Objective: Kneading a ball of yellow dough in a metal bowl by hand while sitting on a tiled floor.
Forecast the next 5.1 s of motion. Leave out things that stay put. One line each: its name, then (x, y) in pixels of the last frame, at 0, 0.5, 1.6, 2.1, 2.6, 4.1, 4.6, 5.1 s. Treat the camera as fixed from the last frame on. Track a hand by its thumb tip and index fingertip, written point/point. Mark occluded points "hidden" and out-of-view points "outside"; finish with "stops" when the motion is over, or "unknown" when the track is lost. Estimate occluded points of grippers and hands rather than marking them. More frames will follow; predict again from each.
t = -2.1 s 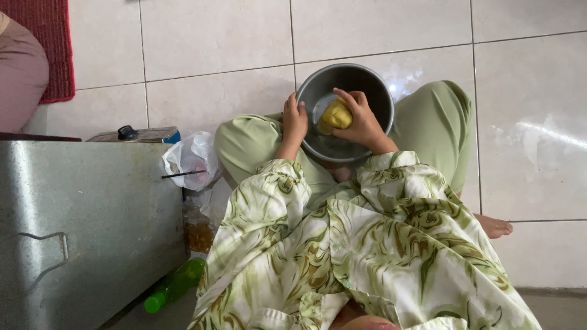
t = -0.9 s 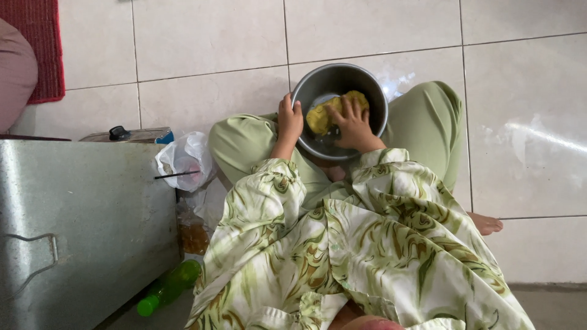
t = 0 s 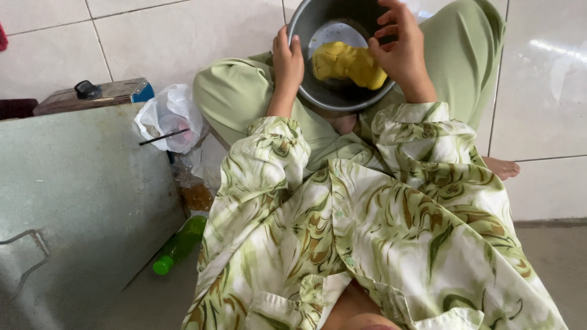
yellow dough ball: (349, 64) (326, 53) (335, 40) (350, 59) (342, 45) (333, 43) (330, 41) (334, 47)
round metal bowl: (344, 54) (347, 52) (347, 42) (347, 47) stops
left hand: (295, 38)/(289, 24) (295, 38)/(290, 24) (295, 41)/(287, 28) (296, 40)/(291, 27) (296, 41)/(288, 27) (293, 56)/(284, 25) (292, 58)/(284, 27) (297, 51)/(285, 29)
right hand: (374, 43)/(382, 3) (342, 71)/(348, 42) (329, 49)/outside (335, 74)/(343, 42) (329, 20)/(351, 13) (325, 46)/(327, 38) (327, 25)/(332, 15) (330, 78)/(331, 71)

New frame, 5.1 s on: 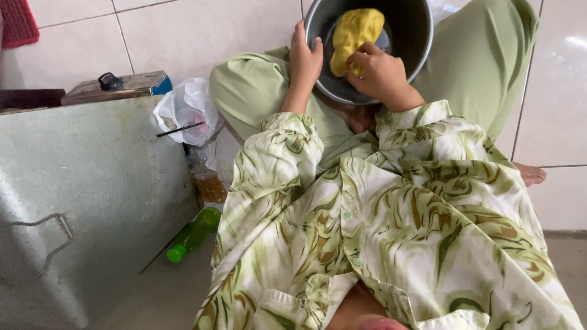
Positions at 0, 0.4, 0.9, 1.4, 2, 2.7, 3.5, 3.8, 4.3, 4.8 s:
yellow dough ball: (356, 39) (348, 45) (356, 50) (351, 65) (354, 52) (365, 43) (356, 46) (356, 36) (350, 41) (341, 47)
right hand: (350, 70)/(352, 64) (341, 33)/(361, 10) (359, 63)/(357, 17) (346, 80)/(341, 54) (355, 18)/(363, 15) (356, 59)/(371, 37) (352, 75)/(343, 48) (344, 53)/(353, 32) (354, 75)/(361, 57) (339, 73)/(326, 38)

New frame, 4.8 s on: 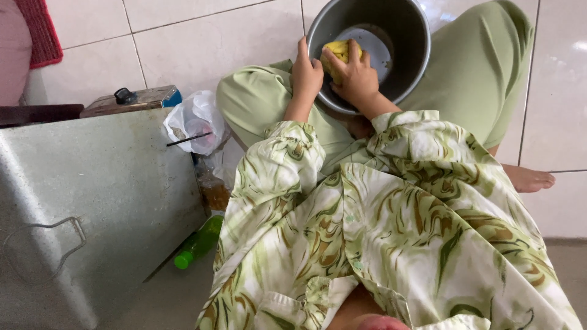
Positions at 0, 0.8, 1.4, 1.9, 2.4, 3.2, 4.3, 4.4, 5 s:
yellow dough ball: (339, 58) (356, 44) (347, 55) (343, 49) (342, 52) (351, 38) (353, 59) (353, 55) (357, 48)
right hand: (339, 83)/(324, 50) (352, 58)/(371, 10) (336, 48)/(344, 24) (354, 53)/(353, 30) (350, 54)/(352, 18) (359, 63)/(360, 32) (340, 74)/(342, 45) (339, 68)/(343, 42) (353, 50)/(364, 22)

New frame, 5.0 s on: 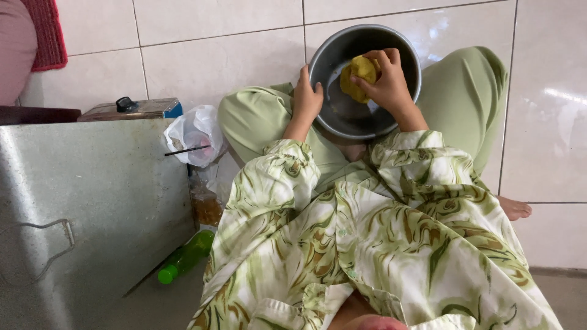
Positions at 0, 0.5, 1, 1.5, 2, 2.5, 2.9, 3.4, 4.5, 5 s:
yellow dough ball: (359, 78) (341, 99) (337, 92) (349, 88) (359, 70) (355, 66) (349, 95) (356, 81) (360, 78) (358, 73)
left hand: (318, 86)/(309, 65) (316, 83)/(308, 66) (313, 85)/(307, 64) (323, 79)/(324, 54) (364, 88)/(369, 58) (356, 78)/(348, 43) (353, 120)/(348, 89) (354, 100)/(364, 67) (359, 103)/(373, 72) (359, 82)/(357, 62)
right hand: (354, 79)/(366, 57) (333, 121)/(341, 81) (327, 99)/(336, 74) (353, 94)/(354, 84) (396, 66)/(403, 36) (389, 71)/(404, 39) (388, 73)/(403, 41) (387, 71)/(403, 37) stops

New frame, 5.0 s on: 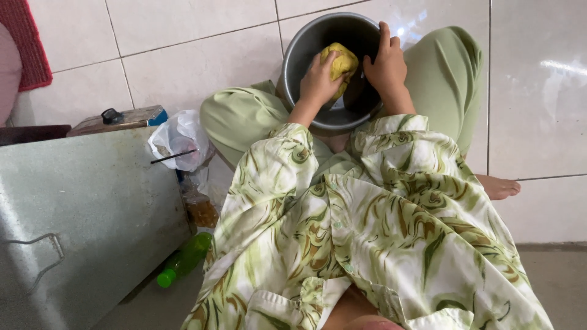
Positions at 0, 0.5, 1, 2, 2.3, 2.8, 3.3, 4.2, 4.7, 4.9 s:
yellow dough ball: (339, 66) (336, 82) (332, 80) (335, 65) (327, 83) (328, 72) (345, 72) (334, 76) stops
left hand: (342, 76)/(338, 55) (330, 108)/(327, 88) (296, 72)/(301, 61) (300, 73)/(293, 46) (300, 72)/(294, 45) (299, 73)/(292, 46) (301, 75)/(293, 47) stops
right hand: (371, 58)/(382, 23) (366, 58)/(372, 28) (322, 101)/(329, 62) (335, 84)/(321, 57) (327, 109)/(320, 70) (323, 85)/(329, 53) (342, 94)/(349, 44) (327, 91)/(336, 45) (340, 87)/(340, 58) (339, 100)/(342, 56)

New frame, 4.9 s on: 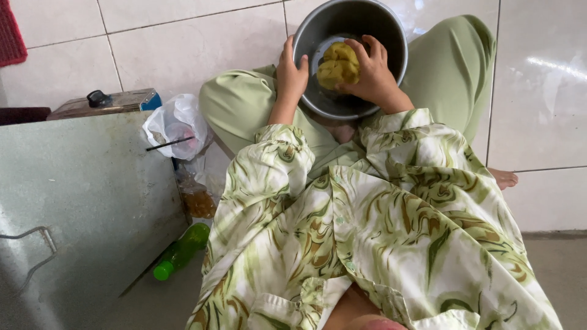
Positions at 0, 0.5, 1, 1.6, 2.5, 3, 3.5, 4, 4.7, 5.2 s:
yellow dough ball: (338, 67) (338, 62) (345, 66) (337, 67) (341, 76) (337, 68) (337, 68) (326, 70) (353, 55) (342, 77)
right hand: (341, 89)/(346, 42) (337, 80)/(348, 34) (348, 89)/(329, 53) (338, 92)/(321, 58) (340, 102)/(334, 52) (330, 81)/(333, 46) (340, 84)/(337, 42) (321, 85)/(331, 44) (362, 67)/(345, 45) (346, 108)/(334, 66)

